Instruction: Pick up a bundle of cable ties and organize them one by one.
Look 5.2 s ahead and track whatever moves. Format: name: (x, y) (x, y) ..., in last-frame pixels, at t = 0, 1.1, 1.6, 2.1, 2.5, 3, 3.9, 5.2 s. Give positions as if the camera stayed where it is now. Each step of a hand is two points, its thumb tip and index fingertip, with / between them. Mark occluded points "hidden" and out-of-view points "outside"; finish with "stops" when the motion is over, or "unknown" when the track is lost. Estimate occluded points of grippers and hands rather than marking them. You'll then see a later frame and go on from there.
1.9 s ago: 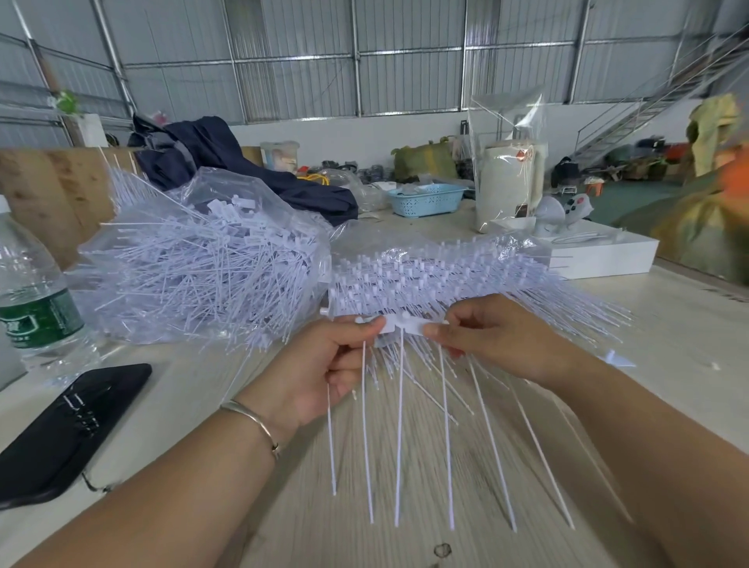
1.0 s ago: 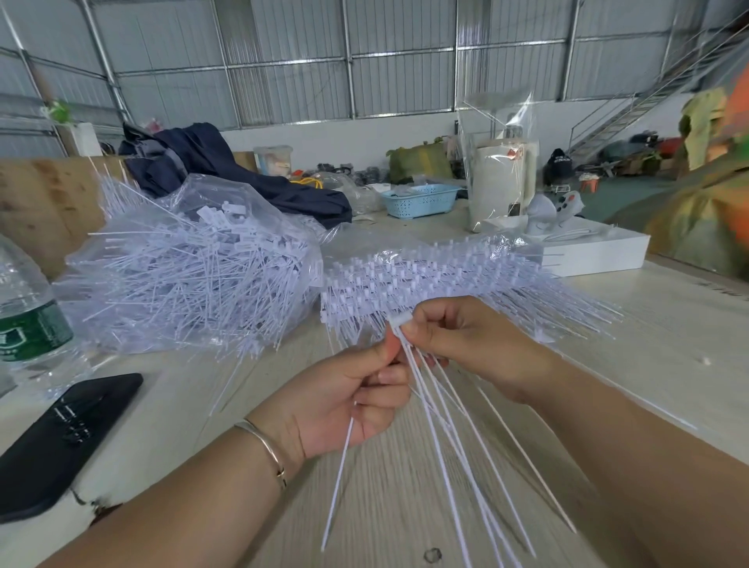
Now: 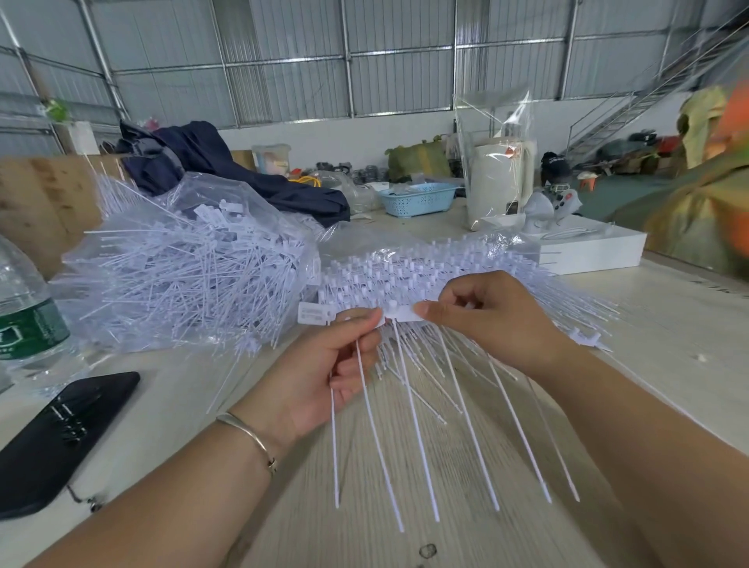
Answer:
strip of joined white cable ties: (415, 314) (456, 320) (428, 318) (416, 336) (415, 329) (411, 333) (416, 317) (413, 313)
bunch of loose white cable ties: (332, 381) (345, 390) (339, 382) (334, 383) (337, 378) (344, 385) stops
left hand: (383, 320)/(367, 329) (412, 396)/(391, 368) (365, 293)/(395, 339) (396, 342)/(390, 340) (391, 337)/(382, 334) (407, 352)/(399, 344) (395, 341)/(403, 337) (393, 321)/(403, 336)
right hand: (415, 303)/(449, 325) (455, 307)/(450, 309) (445, 307)/(434, 310) (414, 329)/(416, 330) (409, 323)/(437, 333) (407, 335)/(420, 334) (416, 311)/(432, 318) (409, 300)/(412, 299)

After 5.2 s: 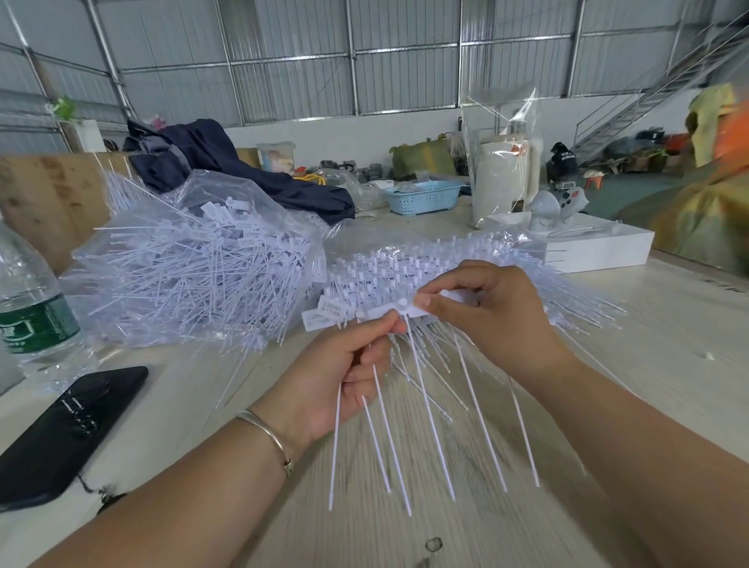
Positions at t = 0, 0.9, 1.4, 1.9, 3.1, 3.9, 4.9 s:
strip of joined white cable ties: (419, 309) (434, 375) (425, 310) (417, 326) (412, 325) (415, 310) (425, 328)
bunch of loose white cable ties: (349, 381) (350, 402) (348, 380) (352, 379) (354, 392) (350, 376) (347, 382)
left hand: (399, 317)/(409, 332) (412, 383)/(397, 399) (405, 350)/(382, 349) (364, 303)/(384, 338) (407, 333)/(398, 344) (399, 312)/(369, 335) (408, 337)/(405, 345)
right hand: (415, 296)/(418, 295) (426, 354)/(439, 361) (428, 308)/(427, 306) (429, 323)/(410, 316) (401, 330)/(432, 343) (415, 303)/(459, 310) (425, 324)/(427, 318)

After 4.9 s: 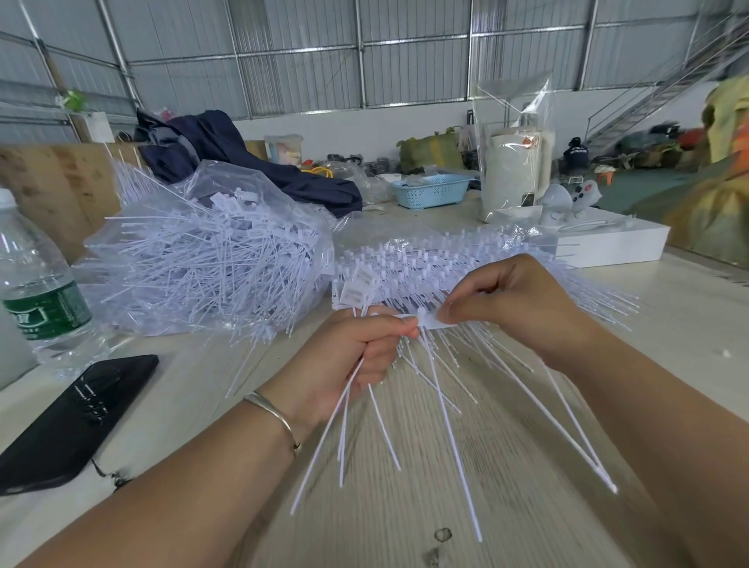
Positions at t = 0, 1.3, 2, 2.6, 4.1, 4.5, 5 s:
strip of joined white cable ties: (435, 320) (447, 290) (430, 308) (431, 320) (435, 323) (443, 349) (490, 316)
bunch of loose white cable ties: (357, 372) (362, 377) (355, 372) (371, 381) (355, 371) (350, 382) (353, 383)
left hand: (419, 328)/(416, 336) (378, 284)/(395, 339) (405, 312)/(394, 317) (432, 326)/(425, 337) (415, 326)/(410, 337) (424, 353)/(409, 364) (423, 369)/(398, 372)
right hand: (435, 315)/(437, 310) (469, 307)/(454, 294) (437, 302)/(454, 326) (422, 335)/(448, 334) (441, 320)/(438, 311) (450, 343)/(447, 343) (495, 309)/(486, 306)

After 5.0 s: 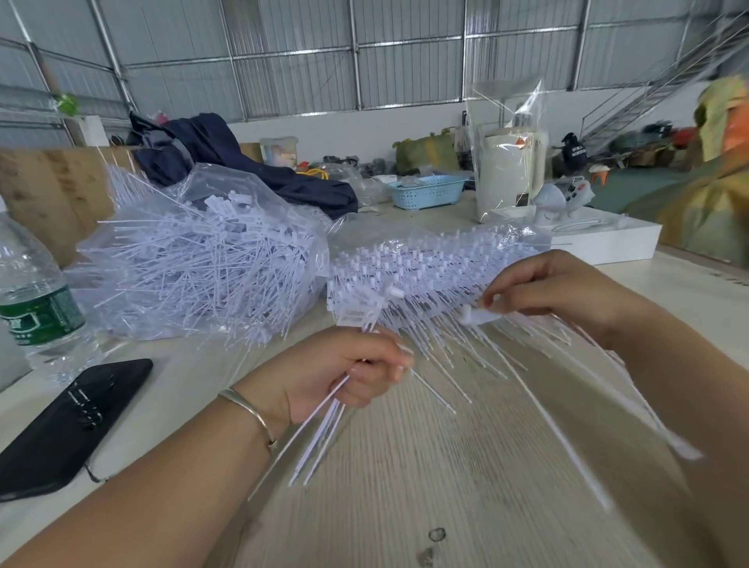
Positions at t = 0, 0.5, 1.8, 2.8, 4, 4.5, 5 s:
strip of joined white cable ties: (483, 316) (443, 309) (425, 322) (425, 312) (489, 395) (428, 305) (419, 309)
bunch of loose white cable ties: (346, 384) (346, 375) (365, 381) (362, 375) (374, 414) (358, 377) (355, 374)
left hand: (416, 369)/(391, 373) (387, 308)/(379, 335) (419, 325)/(412, 355) (409, 318)/(408, 334) (420, 426)/(409, 438) (389, 298)/(384, 333) (399, 313)/(382, 321)
right hand: (488, 309)/(479, 306) (469, 308)/(458, 306) (426, 329)/(429, 328) (429, 304)/(428, 295) (486, 379)/(465, 377) (455, 315)/(444, 296) (430, 320)/(440, 322)

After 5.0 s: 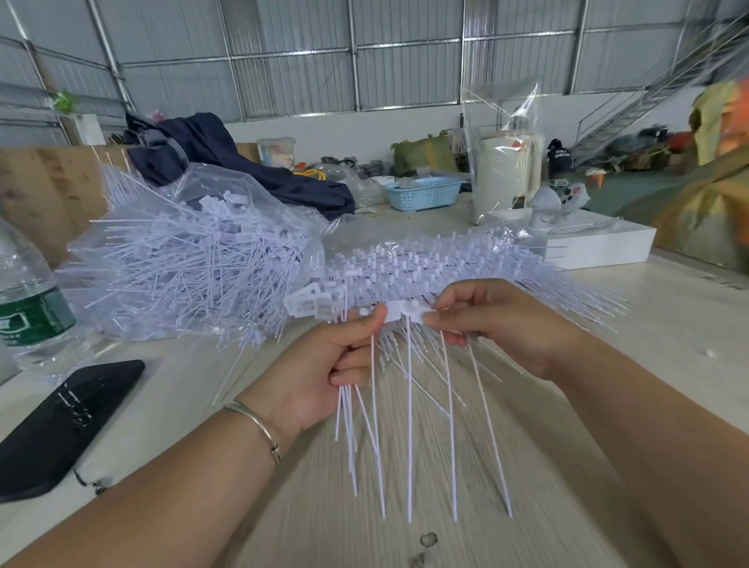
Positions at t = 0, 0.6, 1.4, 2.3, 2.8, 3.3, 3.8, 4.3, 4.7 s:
strip of joined white cable ties: (413, 312) (403, 313) (430, 332) (456, 318) (436, 311) (418, 331) (419, 323) (422, 319) (413, 321)
bunch of loose white cable ties: (348, 377) (352, 375) (355, 381) (356, 388) (353, 390) (352, 382) (350, 378) (367, 380) (364, 382)
left hand: (392, 315)/(376, 323) (403, 321)/(368, 339) (413, 345)/(402, 352) (416, 390)/(375, 359) (412, 326)/(403, 364) (421, 344)/(419, 343) (409, 330)/(405, 337) (425, 339)/(421, 354) (420, 343)/(416, 366)
right hand: (424, 323)/(434, 324) (411, 324)/(422, 324) (437, 320)/(428, 318) (433, 297)/(423, 289) (426, 291)/(450, 315) (423, 335)/(414, 326) (435, 322)/(433, 321) (419, 320)/(420, 322) (409, 333)/(401, 329)

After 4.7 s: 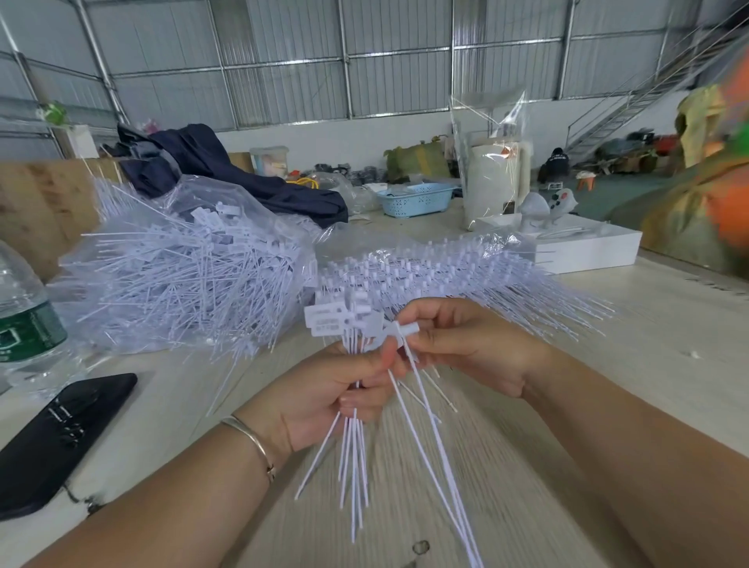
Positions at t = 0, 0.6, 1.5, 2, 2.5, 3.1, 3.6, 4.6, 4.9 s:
strip of joined white cable ties: (401, 330) (403, 312) (423, 343) (430, 327) (400, 325) (407, 348) (417, 341) (394, 334) (397, 342)
bunch of loose white cable ties: (353, 392) (345, 381) (344, 392) (341, 388) (340, 386) (356, 401) (358, 400) (339, 378) (345, 378)
left hand: (407, 353)/(405, 374) (383, 323)/(360, 344) (408, 347)/(405, 366) (403, 357)/(370, 353) (387, 328)/(388, 329) (411, 349)/(429, 369) (419, 345)/(434, 381) (386, 339)/(365, 332) (390, 346)/(374, 328)
right hand: (398, 342)/(390, 338) (405, 332)/(403, 323) (426, 342)/(416, 336) (455, 327)/(425, 325) (427, 335)/(421, 326) (400, 348)/(407, 367) (400, 345)/(406, 362) (416, 327)/(415, 348) (408, 346)/(409, 353)

